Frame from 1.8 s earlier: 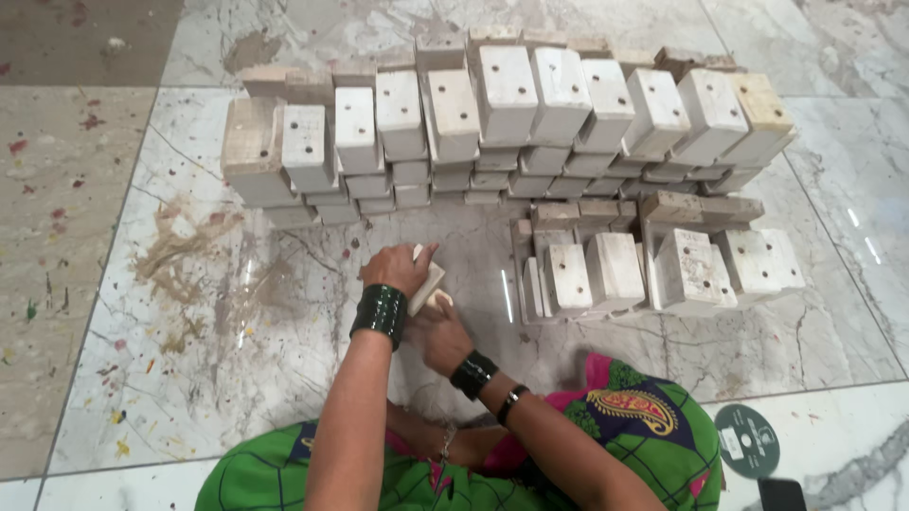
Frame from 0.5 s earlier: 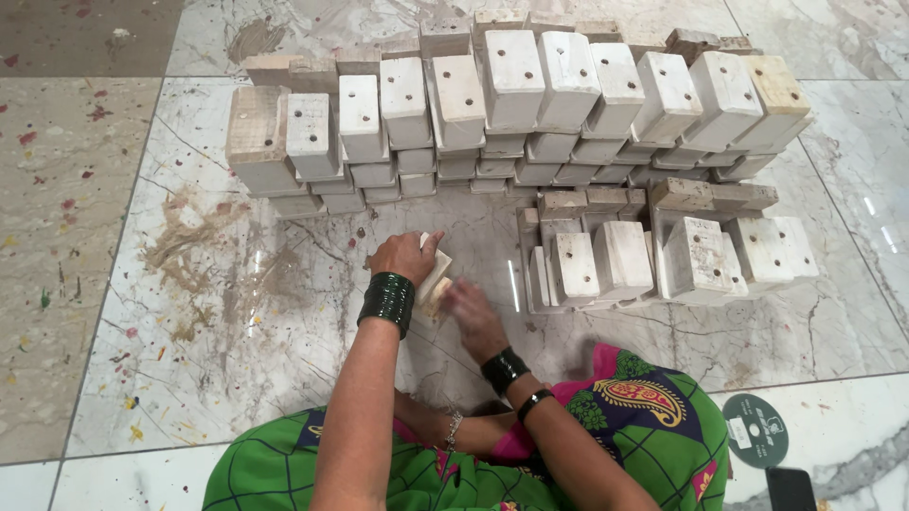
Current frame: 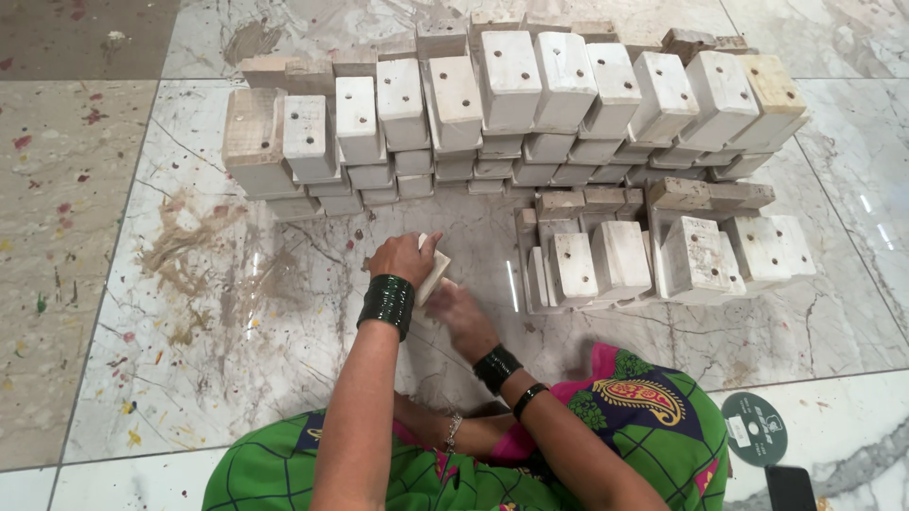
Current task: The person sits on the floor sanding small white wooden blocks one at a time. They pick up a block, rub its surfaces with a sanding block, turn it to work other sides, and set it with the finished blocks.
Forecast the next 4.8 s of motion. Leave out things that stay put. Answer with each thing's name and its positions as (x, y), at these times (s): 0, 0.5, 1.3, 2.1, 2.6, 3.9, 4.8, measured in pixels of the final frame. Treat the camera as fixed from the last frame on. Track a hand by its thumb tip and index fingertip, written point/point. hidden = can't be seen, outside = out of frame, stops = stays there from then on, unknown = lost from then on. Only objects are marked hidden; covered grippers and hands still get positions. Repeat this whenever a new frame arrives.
right hand: (442, 313)/(424, 307) (450, 310)/(426, 308) (435, 305)/(426, 292) (435, 325)/(413, 317) (444, 321)/(422, 315) (462, 304)/(442, 295) (426, 297)/(422, 288)

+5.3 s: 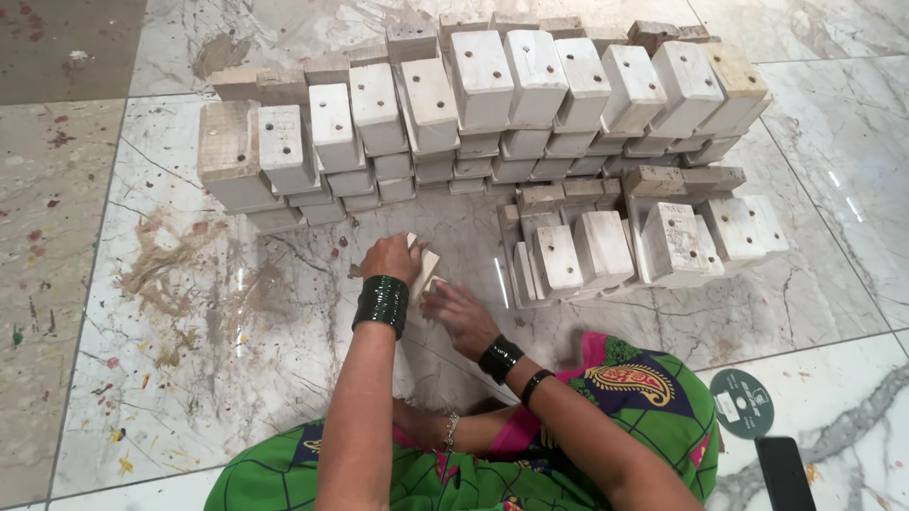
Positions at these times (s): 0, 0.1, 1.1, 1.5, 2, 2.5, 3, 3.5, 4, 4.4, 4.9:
right hand: (444, 316)/(419, 309) (442, 318)/(418, 310) (440, 310)/(421, 315) (452, 321)/(419, 313) (449, 312)/(423, 306) (453, 296)/(423, 287) (433, 300)/(415, 293) (433, 325)/(412, 321) (442, 294)/(435, 288) (449, 304)/(431, 295) (448, 305)/(430, 299)

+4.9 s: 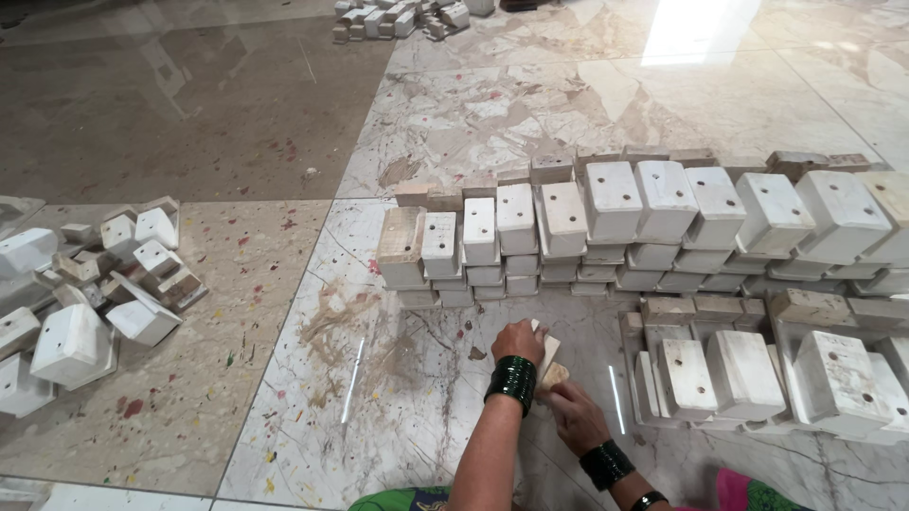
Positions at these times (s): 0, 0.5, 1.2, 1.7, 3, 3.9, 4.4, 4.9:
white wooden block assembly: (548, 359) (544, 360) (535, 362) (530, 375) (498, 383) (498, 381) (503, 385) (475, 381)
small gray sanding block: hidden hidden (546, 377) hidden (505, 381) (506, 382) (514, 392) (494, 399)
left hand: (547, 325)/(532, 330) (546, 329)/(529, 331) (536, 331)/(520, 333) (527, 342)/(512, 345) (459, 362)/(460, 352) (462, 370)/(457, 358) (473, 370)/(469, 357) (464, 381)/(459, 342)
right hand: (557, 403)/(539, 394) (555, 397)/(540, 387) (552, 378)/(545, 376) (544, 407)/(528, 402) (509, 390)/(508, 369) (518, 375)/(510, 358) (511, 384)/(506, 362) (492, 388)/(490, 366)

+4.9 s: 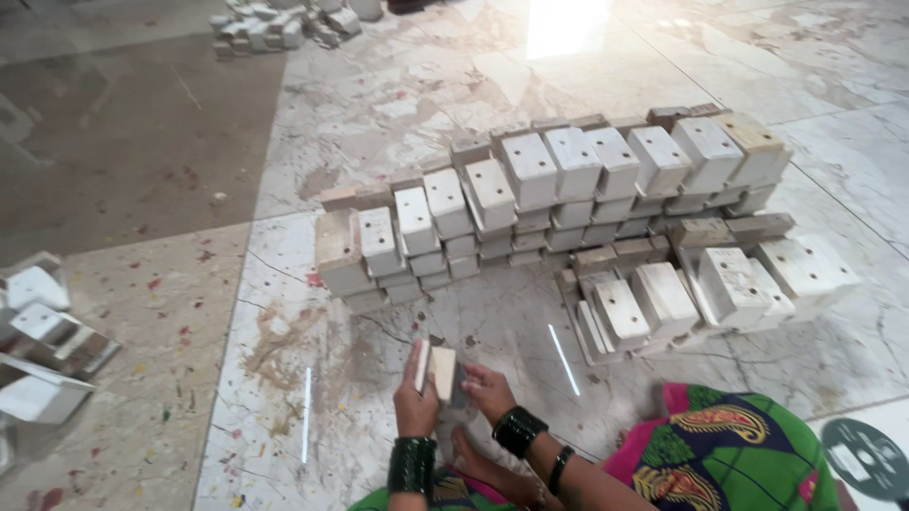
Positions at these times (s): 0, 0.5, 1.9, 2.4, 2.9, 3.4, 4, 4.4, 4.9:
white wooden block assembly: (439, 372) (431, 374) (438, 381) (487, 347) (503, 368) (507, 369) (521, 376) (509, 380) (510, 381)
small gray sanding block: (460, 385) (435, 359) (467, 393) (493, 370) (487, 391) (483, 408) hidden hidden hidden
left hand: (429, 374)/(416, 338) (405, 365)/(415, 341) (426, 373)/(416, 354) (448, 391)/(445, 369) (445, 404)/(450, 386) (474, 421)/(454, 386) (480, 416)/(466, 378) (476, 412)/(450, 389) (476, 412)/(451, 388)
right hand: (457, 374)/(450, 355) (444, 360)/(431, 359) (472, 387)/(466, 358) (469, 380)/(477, 344) (492, 393)/(479, 373) (485, 412)/(468, 389) (508, 395)/(501, 367) (511, 361)/(497, 345) (533, 344)/(522, 335)

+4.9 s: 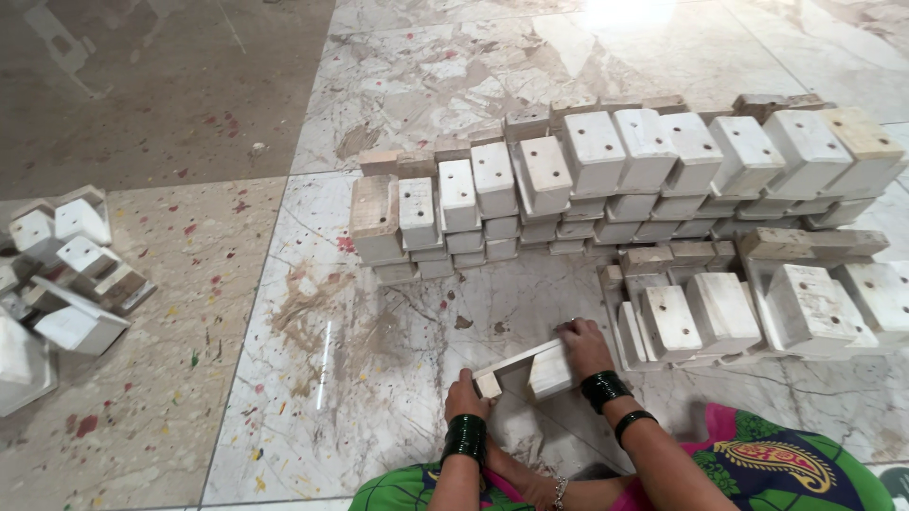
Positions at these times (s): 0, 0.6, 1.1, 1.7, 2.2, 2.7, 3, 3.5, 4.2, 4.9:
white wooden block assembly: (531, 369) (527, 368) (507, 380) (505, 361) (502, 366) (499, 355) (501, 355) (495, 361) (501, 359) (546, 345)
left hand: (494, 394)/(470, 368) (489, 393)/(466, 360) (493, 360)/(442, 332) (537, 402)/(510, 335) (534, 419)/(493, 339) (517, 413)/(502, 340) (513, 410)/(487, 342) (500, 406)/(487, 341) (506, 412)/(490, 342) (546, 384)/(531, 357)
right hand: (561, 335)/(551, 325) (567, 334)/(558, 325) (560, 380)/(555, 368) (526, 393)/(503, 367) (532, 371)/(493, 348) (538, 366)/(498, 339) (552, 363)/(501, 338) (558, 345)/(523, 311) (546, 362)/(513, 332) (557, 350)/(529, 320)

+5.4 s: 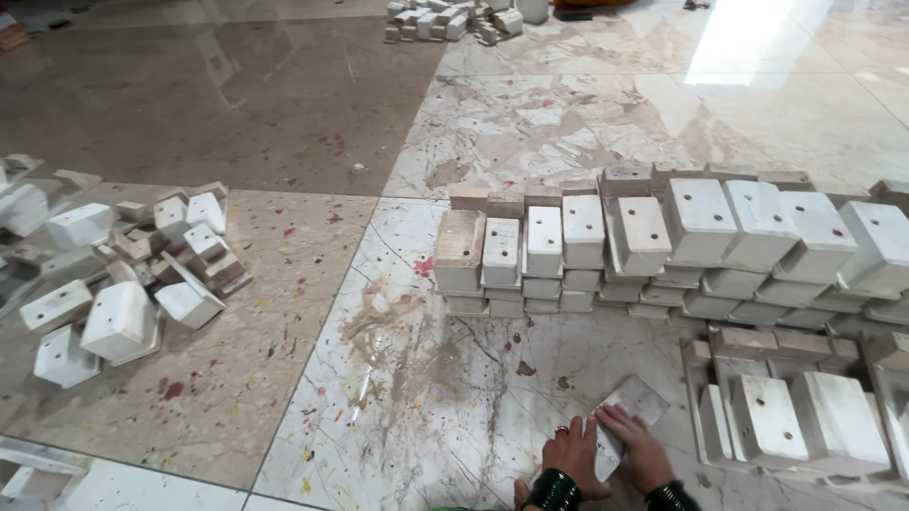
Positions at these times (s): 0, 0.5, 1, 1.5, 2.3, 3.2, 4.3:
white wooden block assembly: (622, 422) (613, 422) (602, 408) (601, 414) (587, 427) (529, 439) (517, 416)
left hand: (607, 490)/(590, 414) (596, 482)/(581, 410) (594, 433)/(579, 413) (602, 415)/(585, 412) (579, 403)/(566, 402) (517, 406)/(504, 407) (492, 382)/(483, 371)
right hand: (604, 438)/(591, 397) (611, 423)/(598, 390) (607, 427)/(574, 394) (616, 409)/(601, 376) (590, 407)/(570, 381) (553, 433)/(541, 405) (533, 444)/(525, 398)

